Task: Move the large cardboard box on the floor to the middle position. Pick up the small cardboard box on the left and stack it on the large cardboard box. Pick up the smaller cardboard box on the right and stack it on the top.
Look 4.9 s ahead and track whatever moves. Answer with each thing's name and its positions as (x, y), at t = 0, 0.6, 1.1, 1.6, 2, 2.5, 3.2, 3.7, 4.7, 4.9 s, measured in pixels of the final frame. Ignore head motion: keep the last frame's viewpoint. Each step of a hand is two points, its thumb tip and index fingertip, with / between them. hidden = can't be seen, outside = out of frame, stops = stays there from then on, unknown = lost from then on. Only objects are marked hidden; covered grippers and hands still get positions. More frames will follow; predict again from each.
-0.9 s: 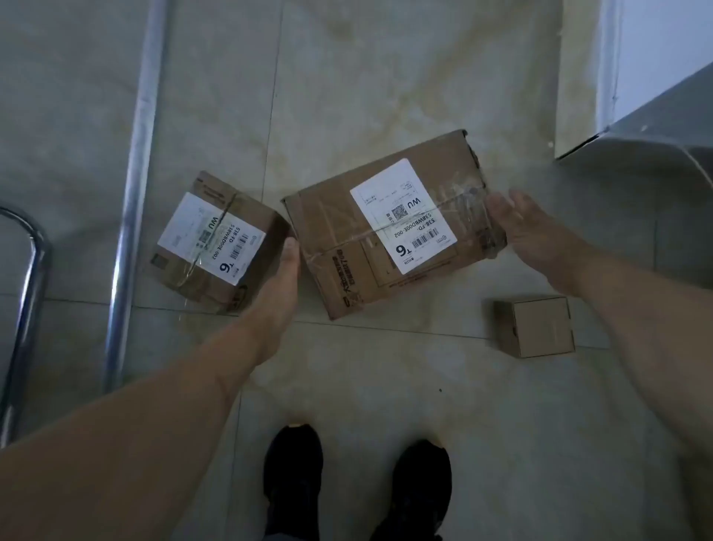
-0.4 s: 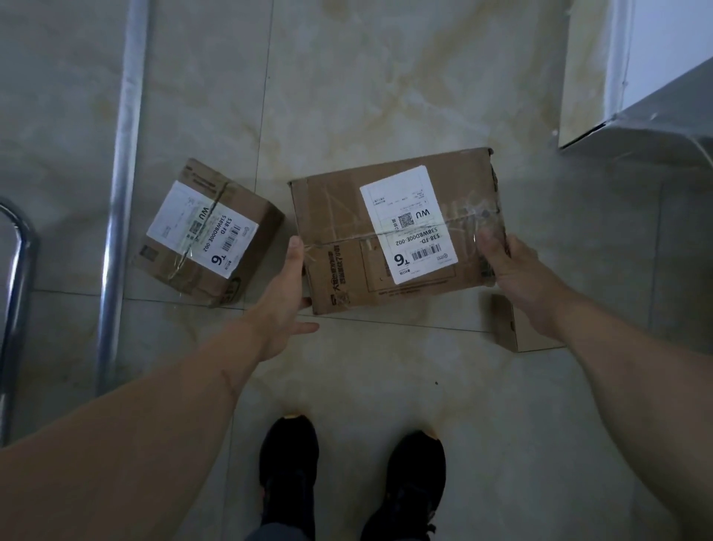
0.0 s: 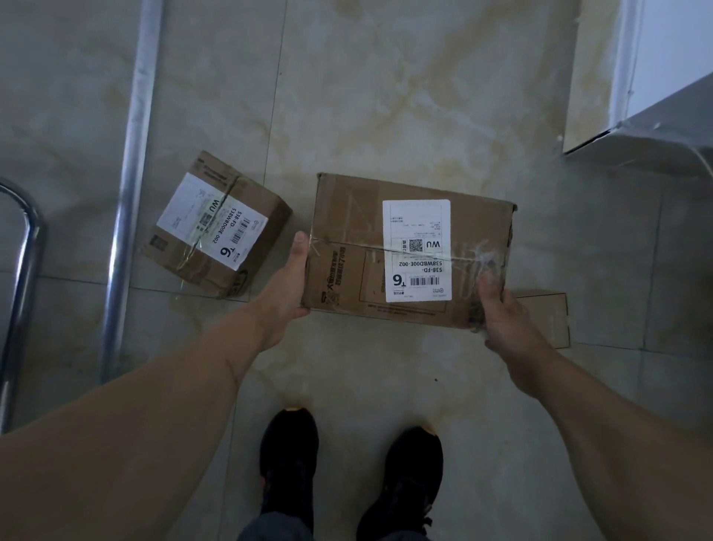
large cardboard box with shipping label: (409, 251) (400, 266) stops
medium cardboard box with shipping label: (216, 225) (216, 225) (216, 225) (201, 224) (189, 163) (396, 199) (427, 253) stops
small plain brown box: (539, 319) (539, 319) (539, 319) (539, 319) (539, 319) (539, 319) (539, 319) (539, 319) (546, 328) (580, 333)
left hand: (302, 233)/(331, 248) (170, 232)/(213, 239) (116, 269)/(168, 281) (111, 258)/(180, 242) (49, 194)/(156, 185) (276, 181)/(355, 201) (337, 214)/(387, 234) (329, 312)/(333, 325) (538, 301)/(543, 316) (581, 304)/(574, 320)
right hand: (485, 267)/(483, 274) (431, 168)/(473, 171) (204, 164)/(248, 152) (206, 166)/(205, 190) (233, 74)/(201, 121) (541, 160)/(456, 190) (534, 255)/(493, 255) (659, 267)/(601, 271) (625, 311)/(579, 320) (693, 319)/(623, 324)

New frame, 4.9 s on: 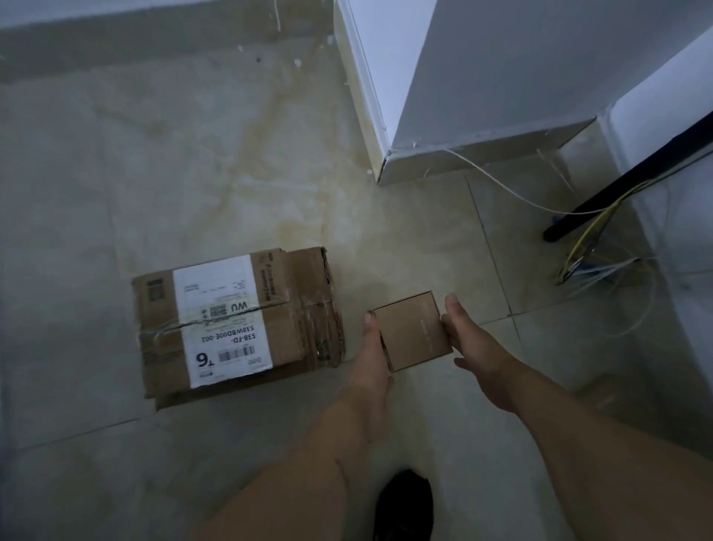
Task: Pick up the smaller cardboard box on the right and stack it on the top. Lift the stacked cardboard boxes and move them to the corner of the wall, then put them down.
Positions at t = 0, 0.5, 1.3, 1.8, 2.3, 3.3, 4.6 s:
large cardboard box with shipping label: (247, 327) (247, 327) (247, 327) (247, 327) (247, 327) (251, 320) (230, 3)
medium cardboard box with shipping label: (218, 321) (218, 321) (218, 321) (218, 321) (218, 321) (236, 310) outside
small plain brown box: (410, 331) (339, 293) (186, 324) (203, 326) (203, 326) (231, 308) outside
left hand: (371, 314)/(395, 324) (249, 253)/(316, 289) (69, 305)/(162, 315) (68, 305)/(160, 311) (47, 325)/(90, 330) (138, 324)/(180, 324) outside
right hand: (449, 294)/(431, 312) (397, 230)/(366, 262) (189, 279)/(158, 307) (216, 284)/(202, 303) (322, 280)/(344, 289) (325, 286)/(320, 291) outside

